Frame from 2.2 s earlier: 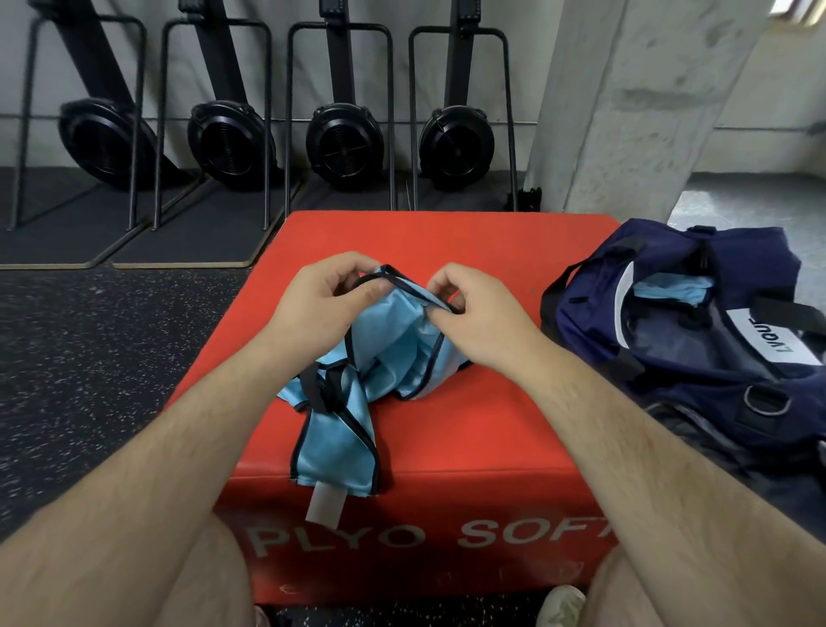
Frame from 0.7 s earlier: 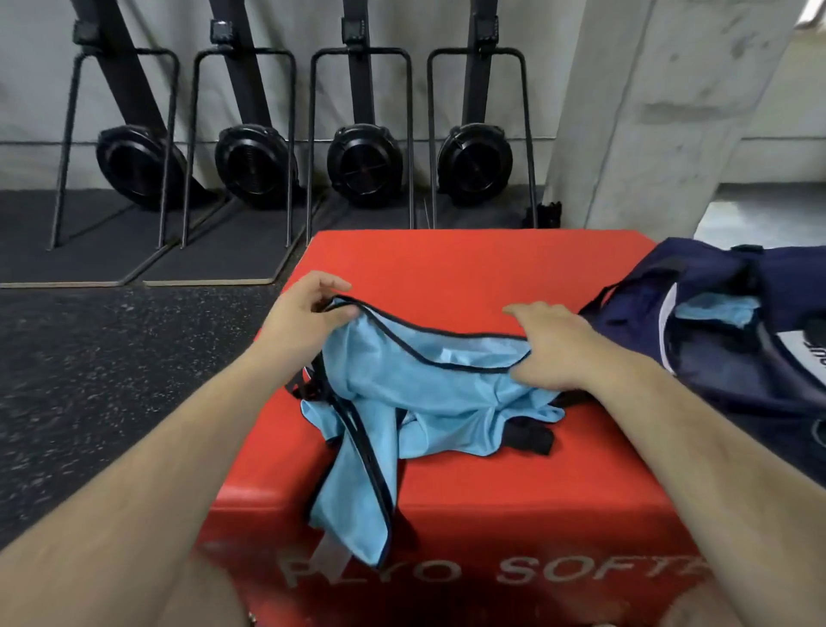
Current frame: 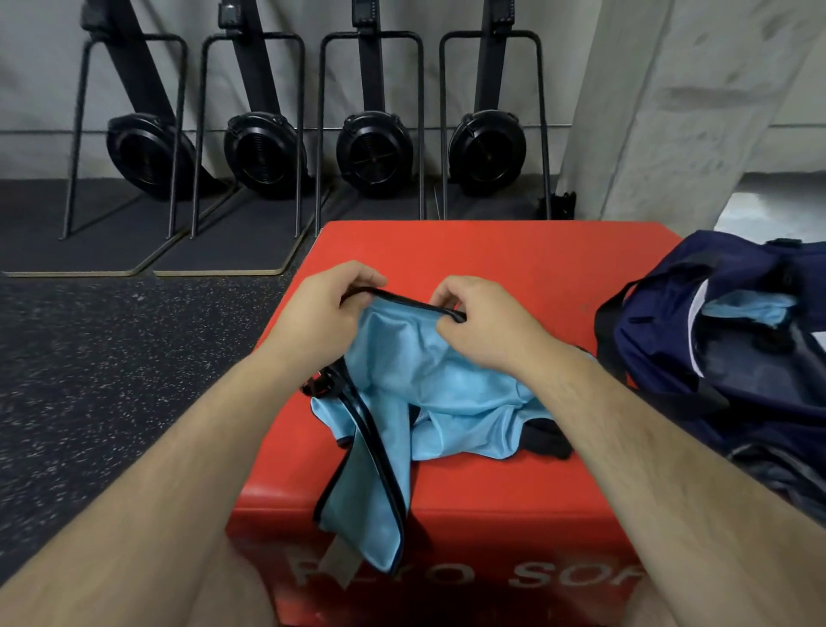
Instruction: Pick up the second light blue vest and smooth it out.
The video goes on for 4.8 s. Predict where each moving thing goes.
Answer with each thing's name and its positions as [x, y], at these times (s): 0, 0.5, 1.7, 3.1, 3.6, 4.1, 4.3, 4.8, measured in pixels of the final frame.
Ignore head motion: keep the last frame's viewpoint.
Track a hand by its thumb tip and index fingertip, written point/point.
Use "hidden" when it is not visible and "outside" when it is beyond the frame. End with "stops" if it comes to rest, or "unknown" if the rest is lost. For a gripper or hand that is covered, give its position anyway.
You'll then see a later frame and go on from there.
light blue vest with black trim: [416, 385] [440, 382] [459, 325] [450, 331] [471, 322] [458, 325] [476, 363] [438, 310]
left hand: [362, 294]/[384, 281] [372, 321]/[374, 297] [414, 237]/[373, 181] [245, 199]/[293, 191] [232, 167]/[254, 141] [137, 191]/[229, 201] [233, 219]/[200, 186] [290, 240]/[307, 207]
right hand: [446, 317]/[433, 311] [496, 310]/[492, 309] [599, 250]/[623, 232] [694, 210]/[671, 210] [749, 185]/[757, 177] outside/[772, 187] unknown

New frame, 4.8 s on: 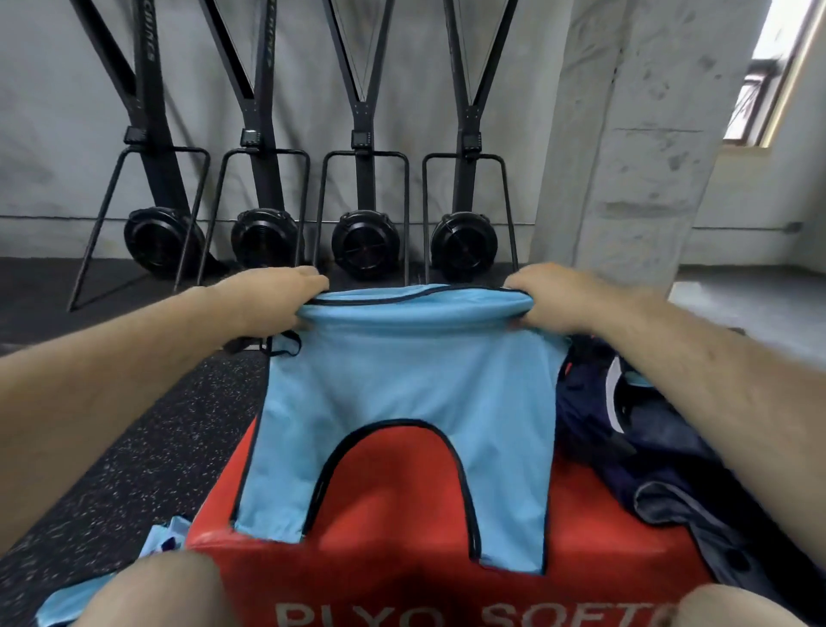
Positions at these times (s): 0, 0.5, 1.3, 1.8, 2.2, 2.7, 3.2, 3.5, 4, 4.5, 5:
light blue vest with black trim: [410, 375] [409, 311] [395, 362] [392, 389] [390, 417] [398, 412] [393, 419] [398, 419] [408, 425] [409, 429] [418, 430]
left hand: [305, 323]/[318, 300] [309, 313]/[329, 290] [342, 403]/[349, 390] [338, 454]/[331, 430] [308, 502]/[308, 491] [444, 459]/[424, 469] [504, 471]/[498, 446] [515, 505]/[501, 465] [514, 545]/[499, 515] [500, 508]/[491, 495] [500, 529]/[509, 517]
right hand: [512, 323]/[514, 311] [512, 322]/[496, 302] [445, 407]/[437, 390] [446, 459]/[449, 430] [476, 487]/[462, 468] [498, 459]/[505, 472] [536, 427]/[536, 409] [530, 419]/[523, 398] [513, 538]/[512, 499] [543, 485]/[535, 485] [557, 515]/[567, 520]

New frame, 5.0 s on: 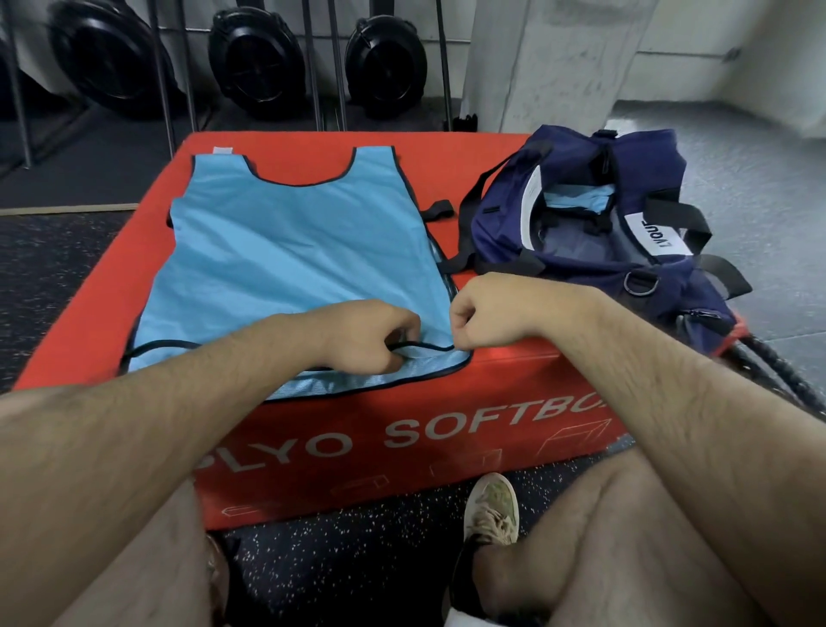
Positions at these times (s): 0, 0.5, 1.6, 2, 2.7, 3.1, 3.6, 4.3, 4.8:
light blue vest with black trim: [299, 265] [300, 268] [310, 266] [310, 266] [310, 266] [294, 246] [306, 254] [315, 257] [323, 260]
left hand: [399, 358]/[408, 346] [437, 327]/[426, 340] [308, 283]/[281, 258] [285, 275]/[267, 249] [292, 278]/[264, 251] [204, 377]/[193, 338] [141, 292]/[161, 293] [189, 270]/[189, 260] [156, 236]/[155, 244]
right hand: [457, 337]/[467, 341] [459, 273]/[443, 266] [332, 276]/[328, 242] [303, 264]/[318, 241] [306, 257]/[318, 227] [208, 360]/[220, 335] [197, 299]/[201, 302] [201, 279]/[202, 247] [189, 248]/[195, 228]

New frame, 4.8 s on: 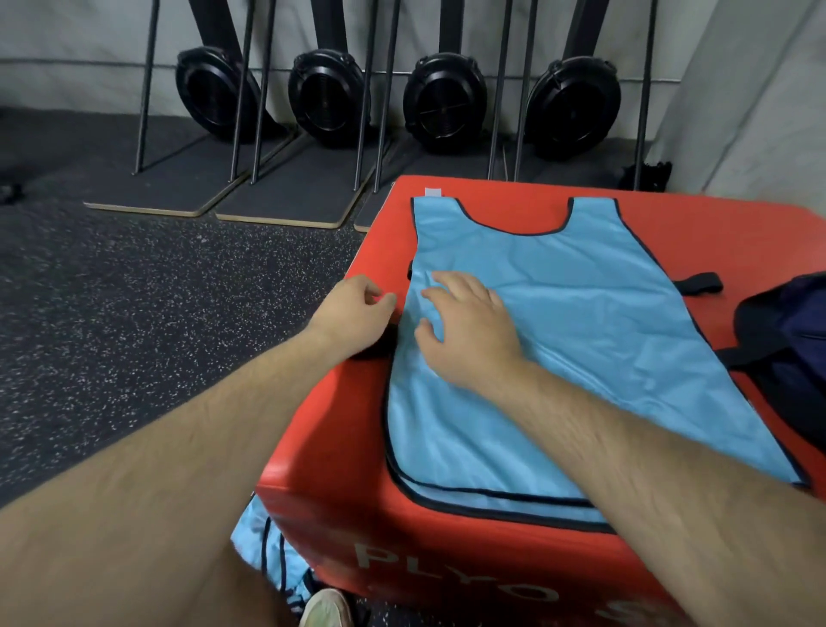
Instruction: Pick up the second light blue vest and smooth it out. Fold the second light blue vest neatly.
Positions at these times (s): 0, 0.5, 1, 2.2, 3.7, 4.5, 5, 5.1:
light blue vest with black trim: [552, 352] [556, 351] [551, 348] [512, 364] [536, 362] [535, 352] [568, 371] [573, 383]
left hand: [389, 296]/[384, 302] [425, 278]/[428, 261] [371, 257]/[350, 227] [525, 313]/[519, 282] [520, 521]/[513, 510] [417, 457]/[414, 446] [394, 434]/[382, 429] [387, 431]/[372, 427]
right hand: [426, 321]/[429, 296] [434, 304]/[441, 269] [433, 302]/[435, 273] [524, 296]/[525, 271] [577, 555]/[585, 516] [728, 504]/[715, 490] outside outside

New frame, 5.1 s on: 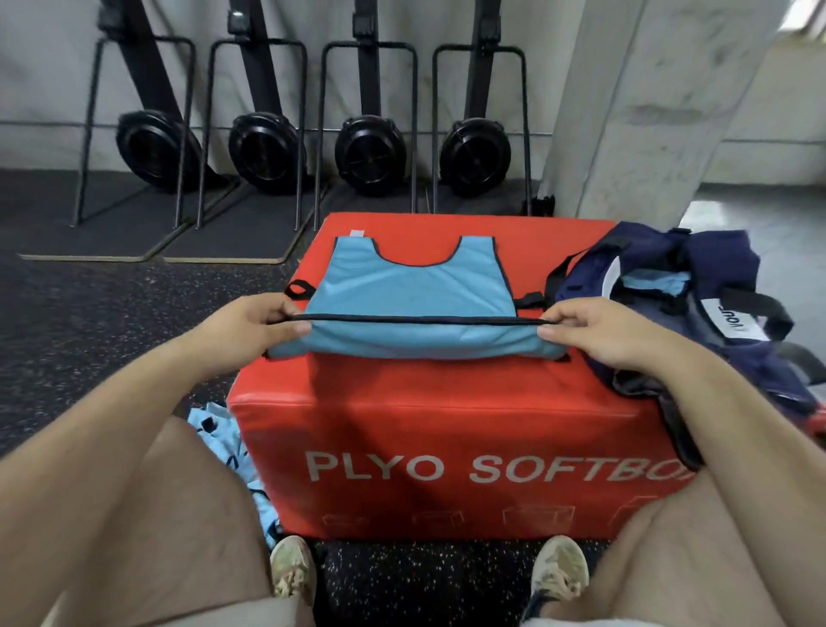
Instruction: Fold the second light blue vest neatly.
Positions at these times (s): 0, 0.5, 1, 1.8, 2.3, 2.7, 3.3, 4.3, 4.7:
light blue vest with black trim: [413, 305] [413, 339] [414, 326] [417, 308] [416, 207] [422, 212] [425, 185] [428, 297] [431, 308]
left hand: [311, 329]/[304, 330] [310, 280]/[307, 285] [344, 249]/[335, 254] [329, 235]/[333, 236] [289, 131]/[289, 121] [266, 78]/[263, 66] [311, 163]/[315, 146] [353, 346]/[359, 348] [334, 346]/[334, 339]
right hand: [534, 333]/[535, 337] [525, 277]/[523, 281] [489, 251]/[490, 254] [497, 236]/[497, 235] [548, 140]/[539, 128] [595, 91]/[590, 75] [552, 188]/[544, 172] [514, 346]/[515, 341] [372, 344]/[370, 343]

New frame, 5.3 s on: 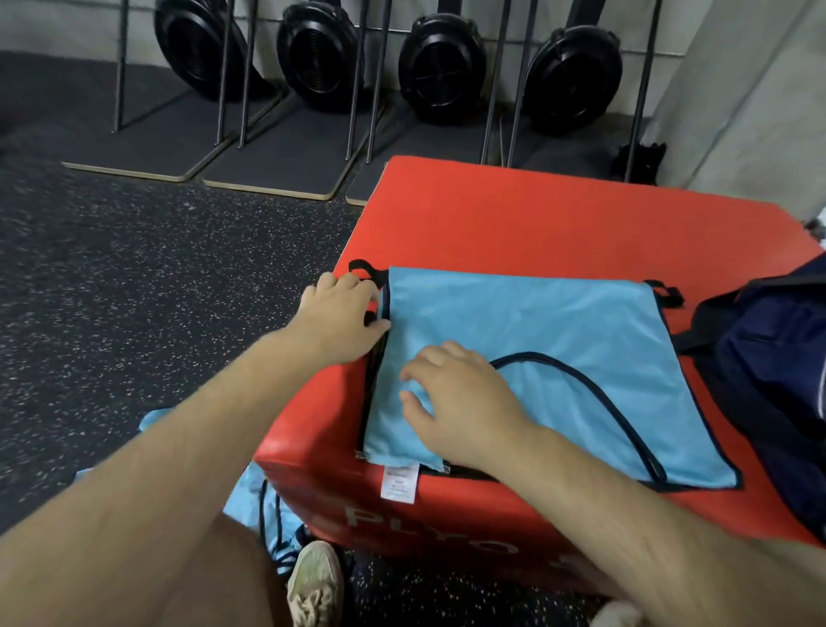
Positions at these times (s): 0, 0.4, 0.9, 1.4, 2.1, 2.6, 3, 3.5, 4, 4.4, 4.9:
light blue vest with black trim: [536, 372] [522, 368] [524, 369] [525, 367] [516, 364] [508, 374] [485, 383] [523, 412] [536, 428] [526, 425] [526, 425]
left hand: [385, 322]/[370, 301] [325, 318]/[337, 307] [419, 304]/[415, 275] [398, 309]/[355, 286] [375, 302]/[364, 298] [372, 311]/[357, 282] [383, 268]/[392, 258] [529, 307]/[540, 299] [626, 364]/[623, 349] [610, 310]/[616, 316] [532, 350]/[528, 317]
right hand: [405, 393]/[409, 388] [385, 400]/[379, 360] [369, 406]/[383, 358] [333, 445]/[354, 415] [333, 444]/[356, 423] [348, 446]/[329, 416] [338, 424]/[329, 388] [532, 474]/[513, 416] [613, 524]/[602, 456] [584, 469]/[584, 422] [542, 362]/[554, 317]

